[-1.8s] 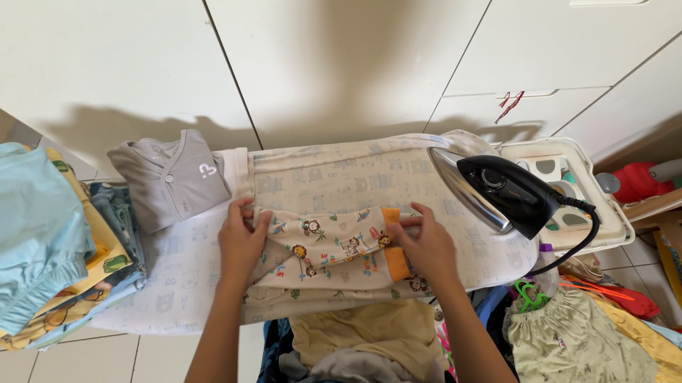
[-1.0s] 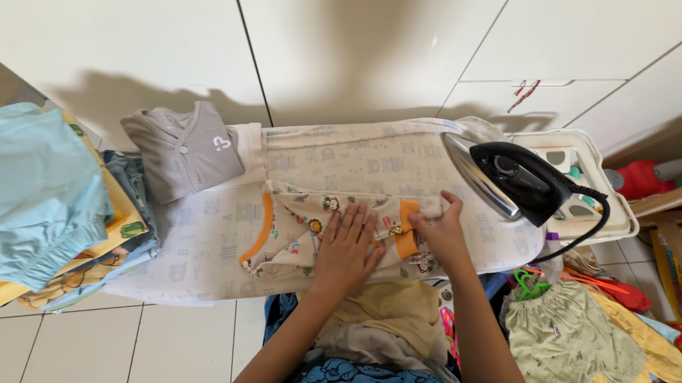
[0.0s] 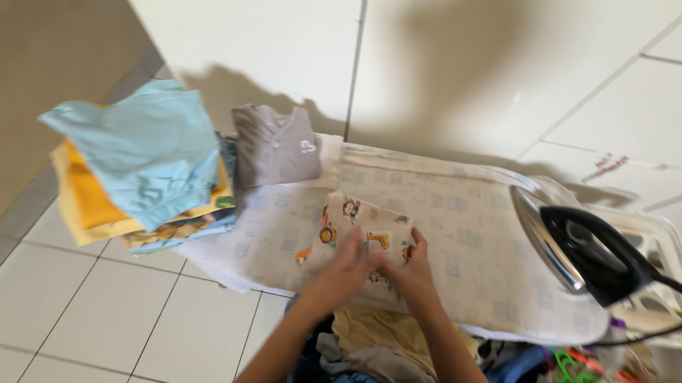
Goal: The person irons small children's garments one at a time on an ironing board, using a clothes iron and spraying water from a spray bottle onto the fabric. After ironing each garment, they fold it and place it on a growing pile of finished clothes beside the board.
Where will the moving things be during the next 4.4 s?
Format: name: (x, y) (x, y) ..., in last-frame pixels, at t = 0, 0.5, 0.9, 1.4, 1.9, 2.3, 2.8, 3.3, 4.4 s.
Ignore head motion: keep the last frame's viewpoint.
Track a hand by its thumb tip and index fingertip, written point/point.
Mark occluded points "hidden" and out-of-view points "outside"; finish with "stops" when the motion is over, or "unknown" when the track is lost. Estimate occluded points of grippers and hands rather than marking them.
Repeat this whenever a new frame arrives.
jungle animal print shirt with orange trim: (360, 236) (236, 133) (138, 139) (185, 143) stops
black clothes iron: (586, 250) (586, 250) (586, 250) (577, 241) (618, 248) (664, 276) outside stops
white tank top: hidden hidden hidden hidden (433, 372) (437, 336) (424, 205) (380, 220) (449, 217)
pale yellow garment: (384, 332) (384, 332) (384, 332) (384, 332) (384, 332) (427, 284) (493, 337) (401, 247) (403, 307)
light gray garment: (368, 364) (368, 364) (368, 364) (368, 364) (400, 379) (506, 381) (412, 293) (386, 308) (387, 350)
left hand: (376, 255)/(362, 231) (210, 171)/(224, 142) (126, 161)/(124, 140) (384, 298)/(399, 282) (396, 361)/(399, 353) (408, 310)/(413, 302) (389, 193)/(416, 195) (357, 187)/(371, 200) (418, 96)/(434, 109)
right hand: (378, 258)/(415, 226) (343, 284)/(338, 230) (368, 281)/(367, 235) (545, 234)/(564, 215) (646, 242)/(664, 227) outside (496, 269)/(510, 223) (461, 348)/(460, 338) (564, 236)/(573, 234)

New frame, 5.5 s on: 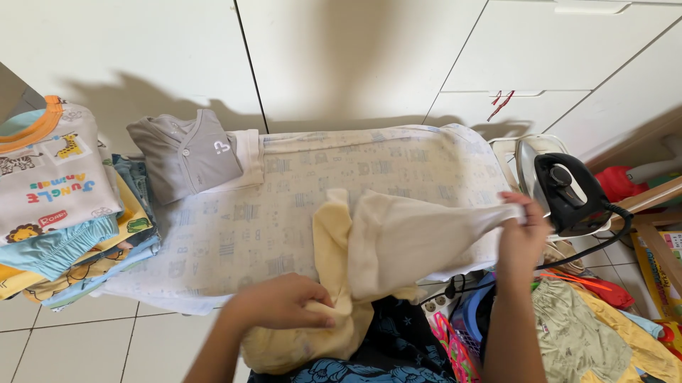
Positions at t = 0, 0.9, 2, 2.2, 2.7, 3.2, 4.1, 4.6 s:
white tank top: (416, 239) (397, 256) (385, 245) (385, 245) (389, 237) (401, 234) (428, 245) (435, 227)
pale yellow garment: (320, 314) (339, 310) stops
left hand: (329, 324)/(324, 310) (323, 200)/(322, 199) (331, 238)/(327, 235) (340, 246)/(335, 243) (342, 238)/(330, 241) (338, 200)/(335, 197) (373, 228)/(367, 225) (363, 198)/(360, 195)
right hand: (509, 212)/(506, 198) (386, 228)/(382, 180) (423, 216)/(421, 201) (401, 214)/(394, 205) (430, 204)/(430, 201) (448, 214)/(457, 196) (474, 228)/(484, 219) (518, 217)/(524, 205)

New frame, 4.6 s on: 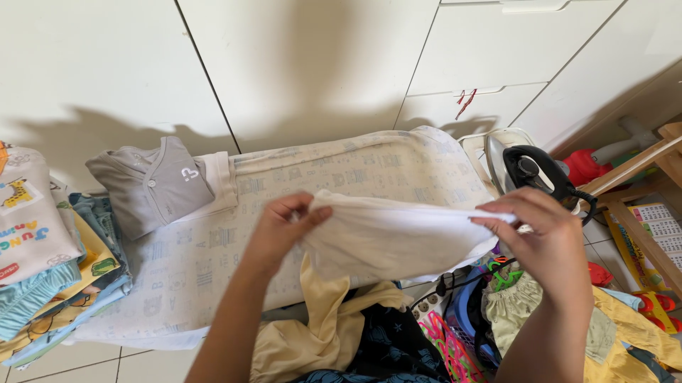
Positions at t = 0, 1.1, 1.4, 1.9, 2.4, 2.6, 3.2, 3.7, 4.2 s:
white tank top: (394, 236) (384, 197) (382, 197) (385, 202) (383, 205) (381, 205) (370, 199) (375, 200) (375, 205)
pale yellow garment: (314, 332) (314, 332) (342, 321) (325, 331) stops
left hand: (327, 211)/(325, 209) (337, 233)/(341, 219) (352, 307)/(354, 281) (317, 224)/(315, 206) (310, 203)/(295, 210) (299, 203)/(286, 214) (293, 159)/(292, 154) (295, 174)/(299, 167) (338, 185)/(323, 182)
right hand: (477, 216)/(481, 204) (445, 249)/(437, 225) (357, 246)/(341, 214) (341, 250)/(337, 223) (341, 249)/(338, 222) (342, 249)/(339, 224) (342, 249)/(338, 232) (348, 250)/(343, 232) (411, 168)/(423, 168)

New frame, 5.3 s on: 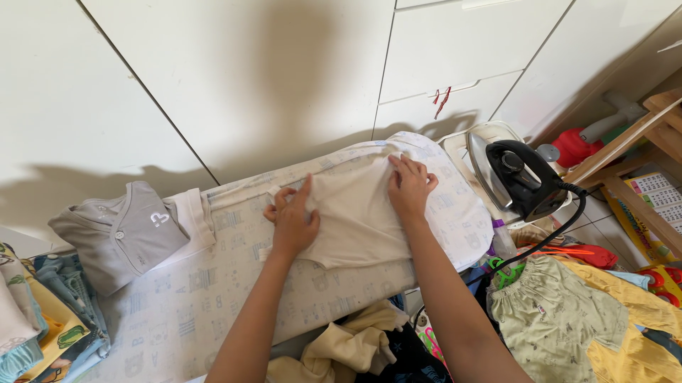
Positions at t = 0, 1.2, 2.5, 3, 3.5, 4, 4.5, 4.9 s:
spray bottle with purple nozzle: (502, 240) (502, 240) (502, 240) (502, 240) (502, 257) (515, 280) (436, 301) (385, 297)
left hand: (312, 214)/(309, 180) (305, 182)/(311, 176) (334, 273)/(350, 265) (414, 268)/(419, 257) (420, 273)/(424, 257) (402, 264)/(408, 248) (299, 232)/(293, 221) (263, 241)/(249, 232)
right hand: (395, 175)/(391, 160) (406, 172)/(397, 151) (434, 225)/(445, 196) (481, 262)/(512, 265) (468, 242)/(494, 245) (519, 252)/(539, 253) (405, 262)/(405, 255) (363, 255)/(368, 257)

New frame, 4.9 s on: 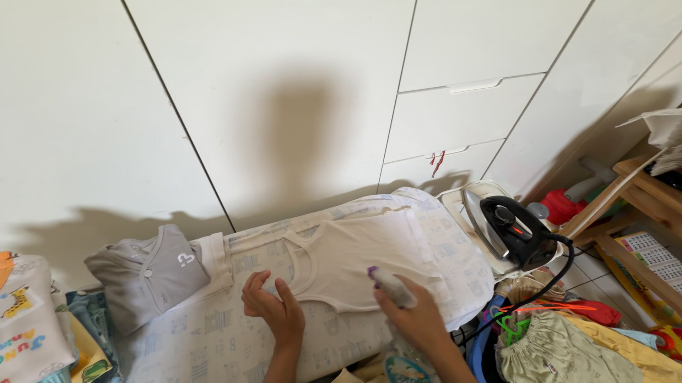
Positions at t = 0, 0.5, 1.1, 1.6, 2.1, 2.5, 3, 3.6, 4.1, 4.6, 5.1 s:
black clothes iron: (509, 230) (509, 230) (509, 230) (509, 230) (509, 230) (503, 228) (407, 259) (374, 242) (408, 235) (403, 259) (407, 289)
spray bottle with purple nozzle: (403, 330) (498, 318) (510, 304) (503, 310) (493, 288) stops
left hand: (280, 280)/(267, 272) (280, 282)/(267, 275) (282, 282)/(269, 273) (281, 279)/(269, 273) (281, 280)/(266, 272) (265, 281)/(253, 275) (274, 290)/(270, 284) (278, 293)/(270, 279) (279, 294)/(273, 281) (279, 293)/(275, 280) (278, 288)/(272, 274)
right hand: (377, 293)/(381, 296) (503, 281)/(511, 280) (519, 274)/(528, 279) (505, 286)/(517, 292) (521, 250)/(533, 247) (498, 209)/(516, 203) (389, 253)/(412, 243) (350, 237)/(377, 231) (381, 218)/(409, 217) (381, 252)/(408, 243) (385, 283)/(410, 272)

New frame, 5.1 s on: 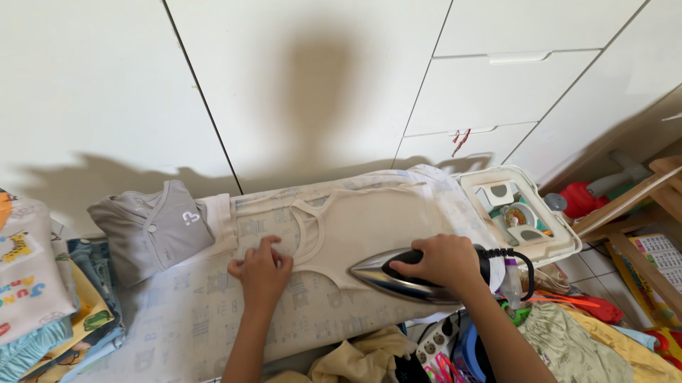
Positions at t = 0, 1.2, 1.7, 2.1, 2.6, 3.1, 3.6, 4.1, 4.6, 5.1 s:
black clothes iron: (418, 274) (349, 210) (335, 224) (359, 270) (373, 265) (473, 217) (481, 222) (481, 222) (481, 222) (479, 216)
white tank top: (368, 232) (368, 232) (368, 232) (368, 232) (368, 232) (368, 232) (376, 234) (383, 273) (366, 258) (372, 254)
left hand: (285, 258)/(280, 243) (245, 210)/(240, 204) (240, 216)/(235, 211) (248, 233)/(243, 227) (254, 235)/(252, 231) (336, 286)/(337, 269) (315, 272)/(323, 251) (252, 277)/(266, 273) (256, 236)/(265, 233) (324, 246)/(318, 226)
right hand: (395, 265)/(421, 257) (324, 194)/(354, 184) (314, 205)/(346, 197) (345, 260)/(375, 247) (358, 255)/(386, 247) (452, 180)/(480, 194) (422, 290)/(417, 270) (517, 246)/(513, 239) (420, 197)/(419, 189) (464, 190)/(487, 179)

